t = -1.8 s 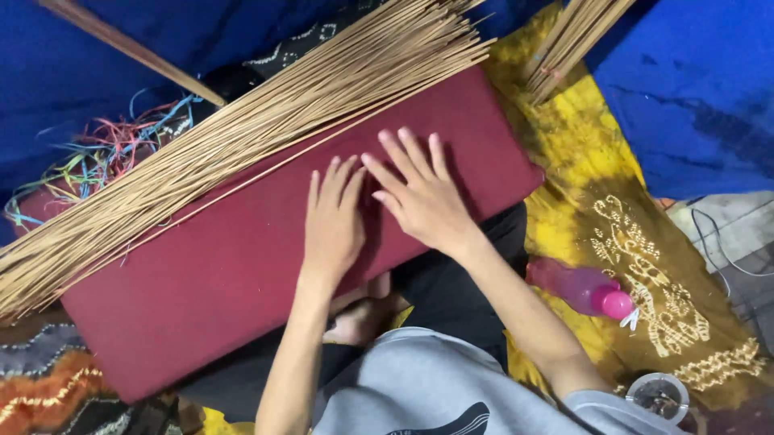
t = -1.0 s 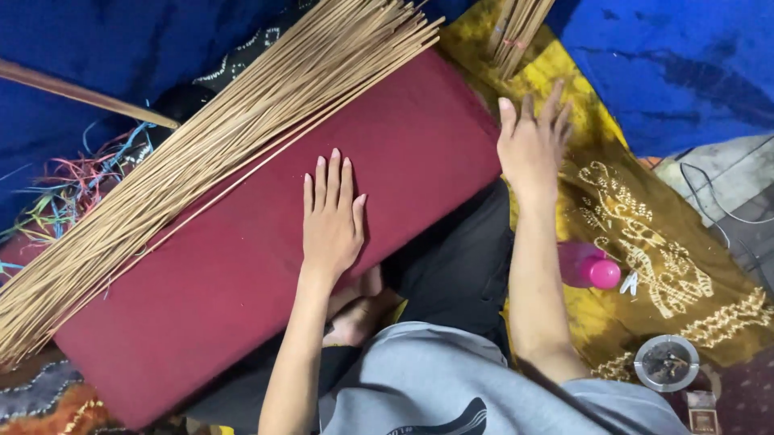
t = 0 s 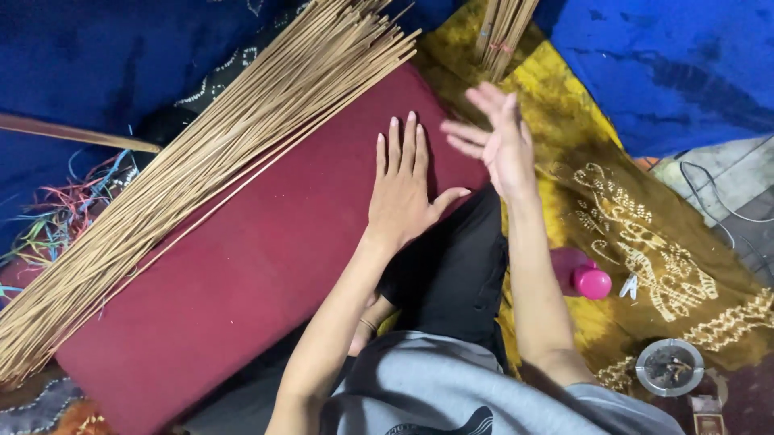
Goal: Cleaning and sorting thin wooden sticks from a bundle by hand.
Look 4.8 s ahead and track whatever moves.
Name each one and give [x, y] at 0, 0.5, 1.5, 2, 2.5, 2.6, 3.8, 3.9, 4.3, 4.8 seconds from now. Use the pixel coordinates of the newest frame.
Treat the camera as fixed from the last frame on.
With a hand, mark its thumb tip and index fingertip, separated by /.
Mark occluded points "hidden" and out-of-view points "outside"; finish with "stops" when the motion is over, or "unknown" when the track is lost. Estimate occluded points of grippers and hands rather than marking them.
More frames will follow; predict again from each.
left hand: [468, 191]/[416, 127] [442, 117]/[459, 59] [226, 238]/[204, 213] [242, 253]/[212, 216] [229, 254]/[202, 215] [236, 254]/[210, 216] [302, 205]/[288, 166] [304, 201]/[288, 162] [303, 215]/[267, 188] [296, 279]/[252, 247]
right hand: [519, 99]/[483, 83] [427, 164]/[402, 107] [318, 186]/[304, 150] [500, 49]/[525, 15] [471, 63]/[506, 24] [353, 163]/[353, 116] [393, 172]/[387, 133] [501, 95]/[534, 70] [293, 208]/[275, 178] [272, 201]/[263, 172]

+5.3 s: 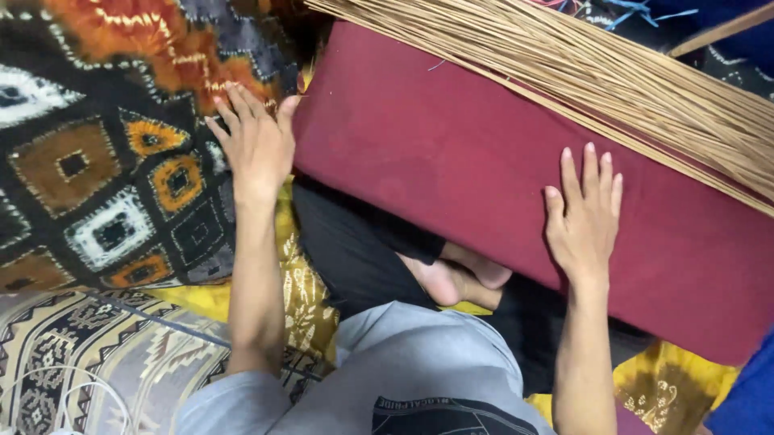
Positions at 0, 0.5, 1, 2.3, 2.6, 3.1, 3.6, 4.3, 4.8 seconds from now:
left hand: [295, 100]/[243, 90] [342, 104]/[304, 71] [445, 146]/[452, 114] [371, 76]/[321, 46] [436, 128]/[441, 77] [457, 143]/[457, 87] [368, 33]/outside [444, 135]/[440, 72] [335, 70]/[275, 46]
right hand: [549, 188]/[565, 154] [543, 183]/[560, 149] [450, 133]/[438, 88] [480, 101]/[467, 53] [490, 102]/[493, 28] [477, 94]/[471, 27] [486, 89]/[470, 32] [473, 68]/[452, 49] [480, 78]/[461, 57]

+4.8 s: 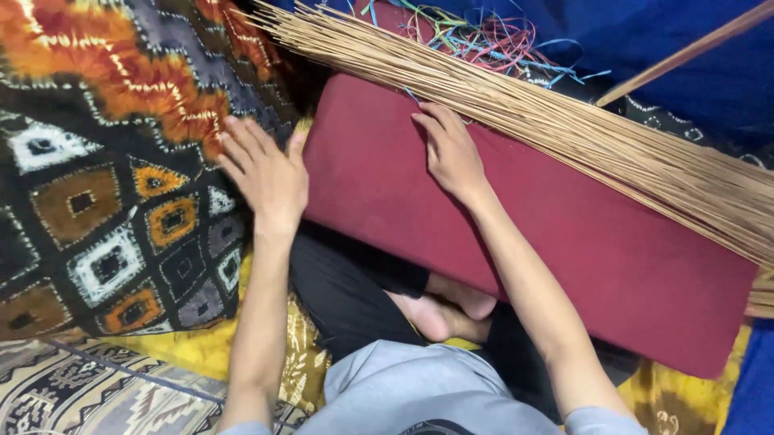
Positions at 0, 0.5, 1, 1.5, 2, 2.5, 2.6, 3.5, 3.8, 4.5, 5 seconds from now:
left hand: [305, 136]/[250, 121] [447, 181]/[458, 155] [473, 171]/[482, 135] [486, 176]/[502, 151] [522, 189]/[554, 166] [561, 223]/[597, 205] [559, 223]/[595, 206] [575, 242]/[612, 226] [568, 209]/[594, 204] [540, 144]/[563, 127] [586, 151]/[607, 148]
right hand: [432, 132]/[413, 117] [469, 186]/[464, 164] [463, 182]/[471, 152] [502, 215]/[522, 184] [596, 248]/[621, 219] [597, 251]/[614, 220] [690, 305]/[721, 284] [694, 283]/[676, 263] [674, 259]/[690, 245] [647, 188]/[651, 186] [654, 189]/[666, 180]

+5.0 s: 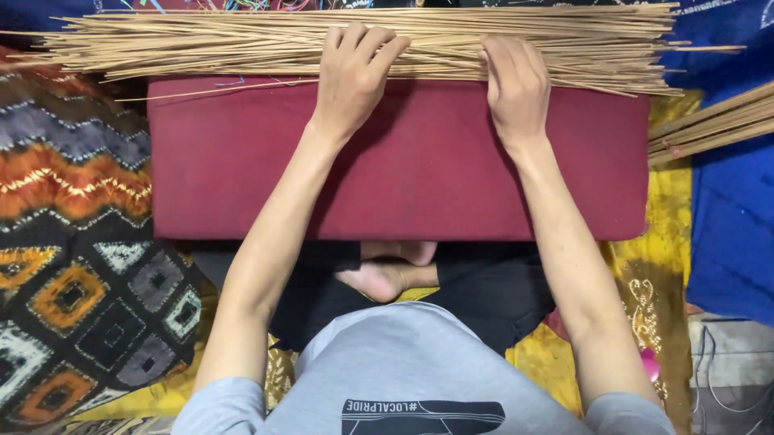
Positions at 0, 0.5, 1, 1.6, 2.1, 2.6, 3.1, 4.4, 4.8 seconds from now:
single thin wooden stick: hidden [317, 139] [306, 160] [323, 163] [434, 160] [513, 159] [501, 165] [262, 181] [220, 197]
left hand: [395, 45]/[406, 32] [416, 131]/[420, 131] [417, 159]/[422, 160] [436, 171]/[437, 172] [525, 178]/[541, 173] [574, 183]/[581, 180] [567, 168]/[575, 165] [456, 175]/[453, 183] [455, 180]/[458, 176]
right hand: [481, 51]/[484, 38] [456, 140]/[451, 133] [465, 164]/[465, 135] [523, 139]/[521, 135] [583, 151]/[578, 141] [736, 195]/outside [695, 183]/outside [492, 181]/[496, 153] [490, 179]/[483, 172]

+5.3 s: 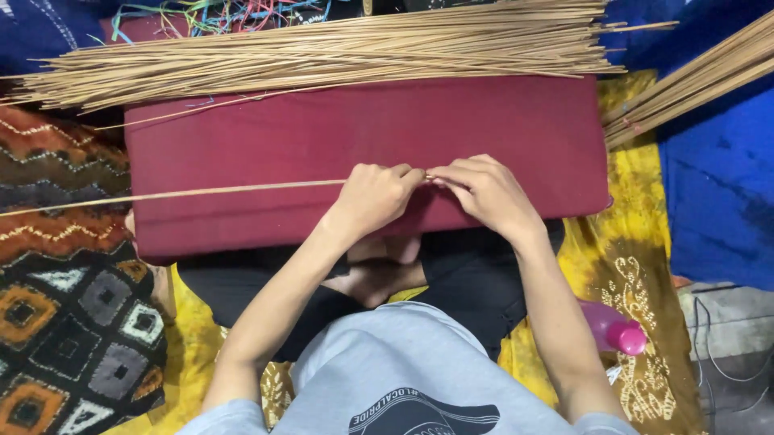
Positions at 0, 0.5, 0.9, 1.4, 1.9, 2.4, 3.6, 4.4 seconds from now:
single thin wooden stick: [157, 196] [160, 206] [233, 183] [278, 174] [353, 165] [396, 164] [517, 166] [583, 192]
left hand: [409, 179]/[414, 179] [400, 177]/[409, 173] [382, 171]/[391, 168] [376, 172]/[386, 165] [379, 169]/[386, 162] [384, 168]/[387, 167] [368, 164]/[375, 159] [353, 165]/[363, 161]
right hand: [440, 183]/[429, 177] [430, 180]/[425, 172] [449, 170]/[444, 162] [451, 169]/[443, 161] [447, 161]/[442, 155] [437, 164]/[431, 160] [415, 165]/[410, 161] [398, 172]/[395, 170]

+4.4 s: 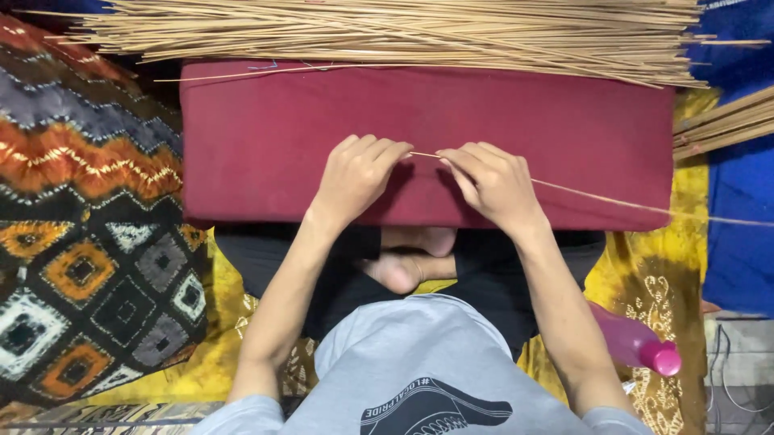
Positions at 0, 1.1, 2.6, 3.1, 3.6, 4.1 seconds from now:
single thin wooden stick: [647, 208] [606, 173] [411, 138] [356, 146] [362, 145] [328, 157]
left hand: [399, 148]/[410, 145] [333, 136]/[329, 99] [321, 125]/[346, 121] [359, 144]/[380, 139] [400, 147]/[415, 143] [410, 158]/[424, 154]
right hand: [446, 162]/[442, 158] [405, 149]/[397, 147] [433, 141]/[431, 139] [428, 151]/[423, 149] [447, 151]/[445, 150] [471, 154]/[469, 151]

